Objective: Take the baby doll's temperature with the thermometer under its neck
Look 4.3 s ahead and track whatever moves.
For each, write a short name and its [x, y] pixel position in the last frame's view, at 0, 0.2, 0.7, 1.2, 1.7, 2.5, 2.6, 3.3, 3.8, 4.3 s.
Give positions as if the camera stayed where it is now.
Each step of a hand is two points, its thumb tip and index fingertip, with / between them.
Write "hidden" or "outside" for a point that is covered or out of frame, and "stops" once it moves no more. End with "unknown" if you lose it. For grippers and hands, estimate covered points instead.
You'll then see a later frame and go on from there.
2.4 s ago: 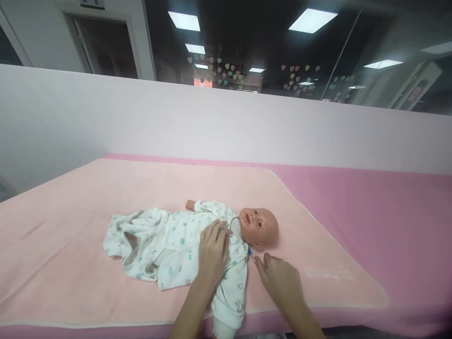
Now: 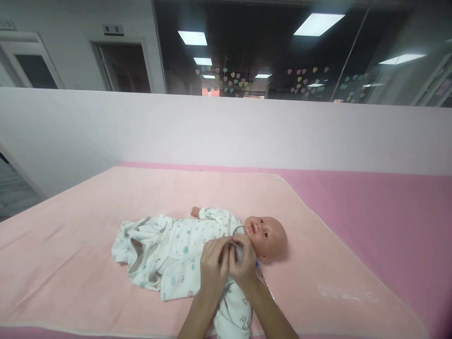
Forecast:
left hand: [226, 247]/[232, 239] [227, 246]/[233, 239] [226, 246]/[232, 237] [227, 244]/[231, 240] [224, 242]/[224, 237] [212, 254]/[214, 247] [212, 255]/[214, 250] [209, 248]/[213, 246] [211, 249]/[212, 247] [206, 250]/[206, 249]

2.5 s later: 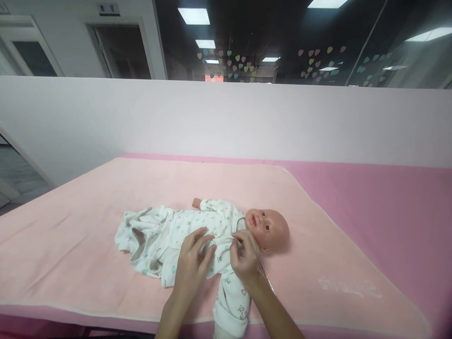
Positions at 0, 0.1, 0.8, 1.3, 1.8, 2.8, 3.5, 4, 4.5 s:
thermometer stick with blue tip: [266, 276] [266, 276] [266, 276] [266, 276] [266, 276] [266, 276] [266, 276] [266, 276] [281, 252]
white patterned baby garment: [194, 235] [194, 235] [195, 236] [195, 235] [195, 235] [196, 240] [196, 240] [200, 243] [198, 244]
left hand: [212, 246]/[214, 239] [212, 247]/[214, 242] [209, 239]/[213, 238] [211, 241]/[212, 238] [206, 242]/[206, 240] [187, 249]/[194, 244] [190, 249]/[193, 250] [214, 224]/[217, 225] [230, 221]/[227, 224]
right hand: [237, 240]/[231, 237] [237, 240]/[232, 238] [236, 240]/[230, 239] [236, 240]/[229, 239] [238, 238]/[230, 238] [238, 238]/[231, 237] [255, 257]/[248, 253] [275, 292]/[275, 286] [305, 256]/[298, 251]

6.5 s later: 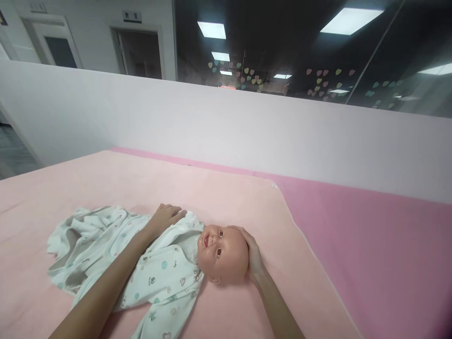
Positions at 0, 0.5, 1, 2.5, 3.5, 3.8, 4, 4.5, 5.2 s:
right hand: [241, 226]/[229, 229] [238, 225]/[221, 235] [243, 224]/[234, 221] [239, 225]/[227, 228] [239, 228]/[228, 225] [249, 222]/[237, 219] [250, 224]/[238, 221] [242, 228]/[229, 227] [241, 230]/[236, 220]

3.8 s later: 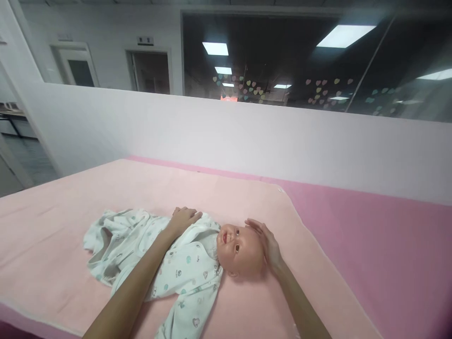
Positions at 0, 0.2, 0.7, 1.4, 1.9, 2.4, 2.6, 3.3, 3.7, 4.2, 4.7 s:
left hand: [201, 213]/[196, 221] [200, 215]/[198, 221] [200, 215]/[197, 221] [199, 217]/[198, 219] [199, 217]/[198, 220] [199, 216]/[197, 220] [199, 216]/[197, 220] [189, 205]/[195, 202] [197, 234]/[203, 216] [190, 222]/[191, 203] [196, 230]/[199, 213]
right hand: [263, 222]/[251, 220] [264, 223]/[252, 221] [257, 227]/[244, 227] [256, 229]/[250, 221] [255, 229]/[244, 232] [256, 229]/[252, 220] [259, 229]/[254, 220] [273, 224]/[260, 218] [254, 230]/[245, 232] [200, 237]/[200, 239] [199, 227]/[200, 225]

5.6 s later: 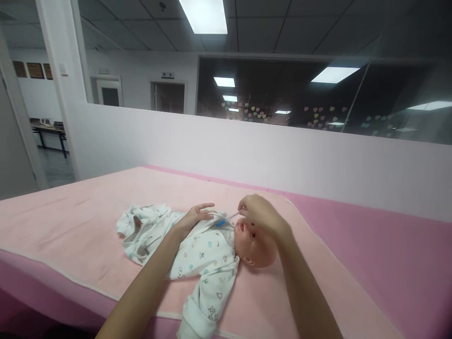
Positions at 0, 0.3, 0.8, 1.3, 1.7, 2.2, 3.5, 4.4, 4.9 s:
thermometer stick with blue tip: [229, 218] [238, 198] [219, 206] [220, 205] [225, 204] [272, 298] hidden hidden hidden
left hand: [213, 216]/[215, 204] [208, 225]/[223, 215] [201, 202]/[202, 202] [201, 201]/[202, 199] [205, 202]/[206, 203] [219, 236]/[223, 235] [219, 229]/[219, 229] [218, 234]/[221, 233] [215, 232]/[217, 232]
right hand: [241, 214]/[240, 216] [261, 197]/[256, 197] [237, 207]/[232, 207] [236, 211]/[232, 205] [239, 204]/[236, 202] [293, 313]/[282, 306] [222, 233]/[218, 223] [222, 236]/[217, 224] [218, 238]/[215, 227]

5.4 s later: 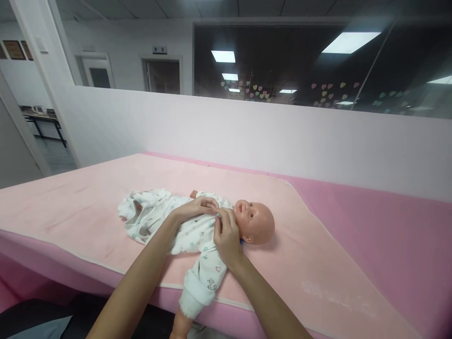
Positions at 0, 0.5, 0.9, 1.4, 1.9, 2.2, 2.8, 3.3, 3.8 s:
left hand: [217, 213]/[218, 210] [196, 228]/[208, 213] [200, 221]/[203, 215] [198, 220]/[203, 215] [196, 218]/[192, 217] [197, 214]/[196, 213] [176, 222]/[182, 218] [180, 225]/[186, 220] [178, 226]/[184, 216]
right hand: [220, 217]/[213, 208] [211, 223]/[201, 209] [203, 217]/[199, 212] [203, 216]/[200, 209] [202, 215]/[200, 212] [199, 217]/[200, 210] [182, 220]/[185, 219] [186, 220]/[187, 221] [185, 220]/[185, 220]

